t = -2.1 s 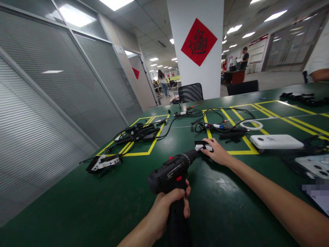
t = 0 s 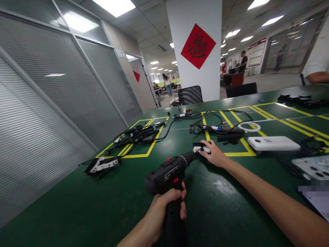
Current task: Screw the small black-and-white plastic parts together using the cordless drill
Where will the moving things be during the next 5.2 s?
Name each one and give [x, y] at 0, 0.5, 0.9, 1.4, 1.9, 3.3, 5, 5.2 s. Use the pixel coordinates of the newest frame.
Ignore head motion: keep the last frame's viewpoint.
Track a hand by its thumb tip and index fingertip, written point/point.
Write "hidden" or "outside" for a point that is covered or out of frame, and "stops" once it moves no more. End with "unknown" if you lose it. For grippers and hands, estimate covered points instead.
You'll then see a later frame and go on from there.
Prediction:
left hand: [179, 191]/[186, 189] [180, 191]/[186, 187] [180, 191]/[187, 181] [180, 193]/[187, 185] stops

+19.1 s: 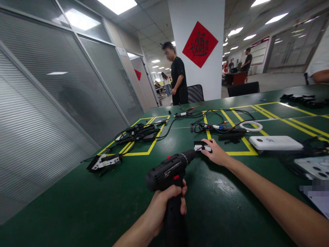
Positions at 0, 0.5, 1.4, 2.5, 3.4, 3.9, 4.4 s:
left hand: [181, 187]/[186, 184] [181, 187]/[186, 184] [180, 188]/[186, 185] [181, 188]/[186, 185] [179, 187]/[186, 183] [176, 189]/[185, 186] [176, 191]/[184, 188]

